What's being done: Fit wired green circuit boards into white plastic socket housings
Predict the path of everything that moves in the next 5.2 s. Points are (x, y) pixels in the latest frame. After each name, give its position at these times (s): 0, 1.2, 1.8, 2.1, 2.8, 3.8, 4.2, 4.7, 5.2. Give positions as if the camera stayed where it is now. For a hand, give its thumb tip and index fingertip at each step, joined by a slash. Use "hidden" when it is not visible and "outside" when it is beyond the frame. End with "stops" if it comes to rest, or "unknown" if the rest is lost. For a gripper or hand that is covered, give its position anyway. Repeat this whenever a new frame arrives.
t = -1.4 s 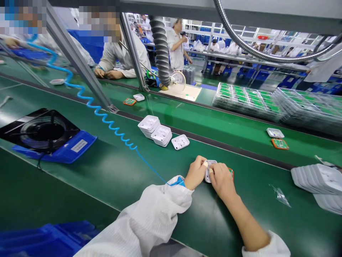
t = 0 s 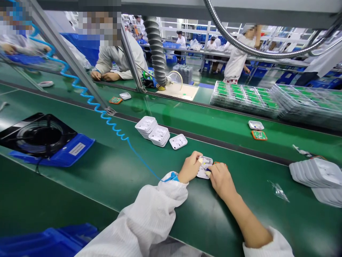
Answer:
white plastic socket housing: (204, 168) (208, 172) (212, 172) (213, 120) (181, 107) stops
wired green circuit board in orange frame: (228, 173) (228, 173) (228, 173) (213, 140) (181, 116) stops
wired green circuit board in orange frame: (319, 158) (319, 158) (319, 158) (319, 158) (267, 143) (192, 147) (191, 164) (198, 172) (204, 180)
left hand: (201, 159)/(203, 158) (203, 168)/(212, 162) (206, 166)/(209, 156) (197, 154)/(196, 148) (203, 160)/(206, 155) (195, 153)/(198, 149) (190, 153)/(191, 151) (204, 158)/(205, 157) (211, 168)/(214, 168)
right hand: (208, 171)/(208, 172) (213, 174)/(207, 164) (213, 174)/(211, 167) (218, 130)/(221, 126) (251, 136)/(250, 136) (215, 164)/(211, 165) (219, 165)/(218, 165) (219, 166)/(216, 162) (223, 168)/(217, 168)

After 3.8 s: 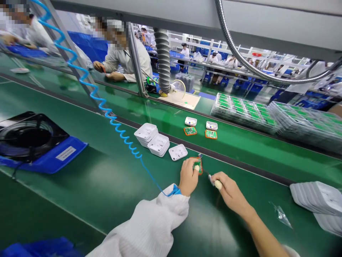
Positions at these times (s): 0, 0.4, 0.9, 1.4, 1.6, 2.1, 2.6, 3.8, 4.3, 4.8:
white plastic socket housing: (178, 152) (178, 152) (178, 152) (178, 152) (178, 152) (178, 152) (178, 152) (208, 182) (210, 188) (209, 186)
wired green circuit board in orange frame: (198, 166) (195, 184) (201, 193) (207, 203) (206, 202) (202, 205) (231, 192) stops
left hand: (196, 168)/(199, 162) (190, 166)/(191, 165) (204, 173)/(206, 172) (212, 186)/(215, 185) (211, 186)/(215, 186) (208, 185)/(213, 187) (201, 178)/(201, 179) (203, 181)/(209, 170) (205, 180)/(209, 177) (204, 174)/(207, 176)
right hand: (217, 182)/(213, 182) (221, 183)/(219, 182) (221, 184)/(218, 179) (225, 186)/(219, 186) (225, 187)/(219, 187) (222, 188)/(217, 190) (224, 177)/(225, 177) (217, 181)/(212, 178) (215, 181)/(213, 180) (210, 184)/(207, 185)

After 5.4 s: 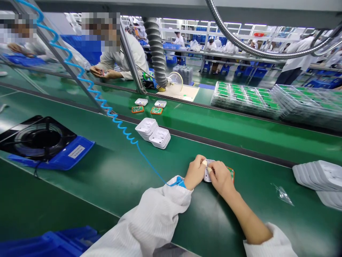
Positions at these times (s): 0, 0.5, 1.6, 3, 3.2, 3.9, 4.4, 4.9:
white plastic socket housing: (208, 171) (210, 172) (211, 172) (237, 117) stops
left hand: (204, 162)/(207, 162) (204, 164)/(207, 162) (205, 163)/(211, 163) (207, 167)/(211, 167) stops
right hand: (212, 170)/(209, 171) (210, 170)/(207, 173) (212, 174)/(209, 166) (212, 164)/(208, 159) stops

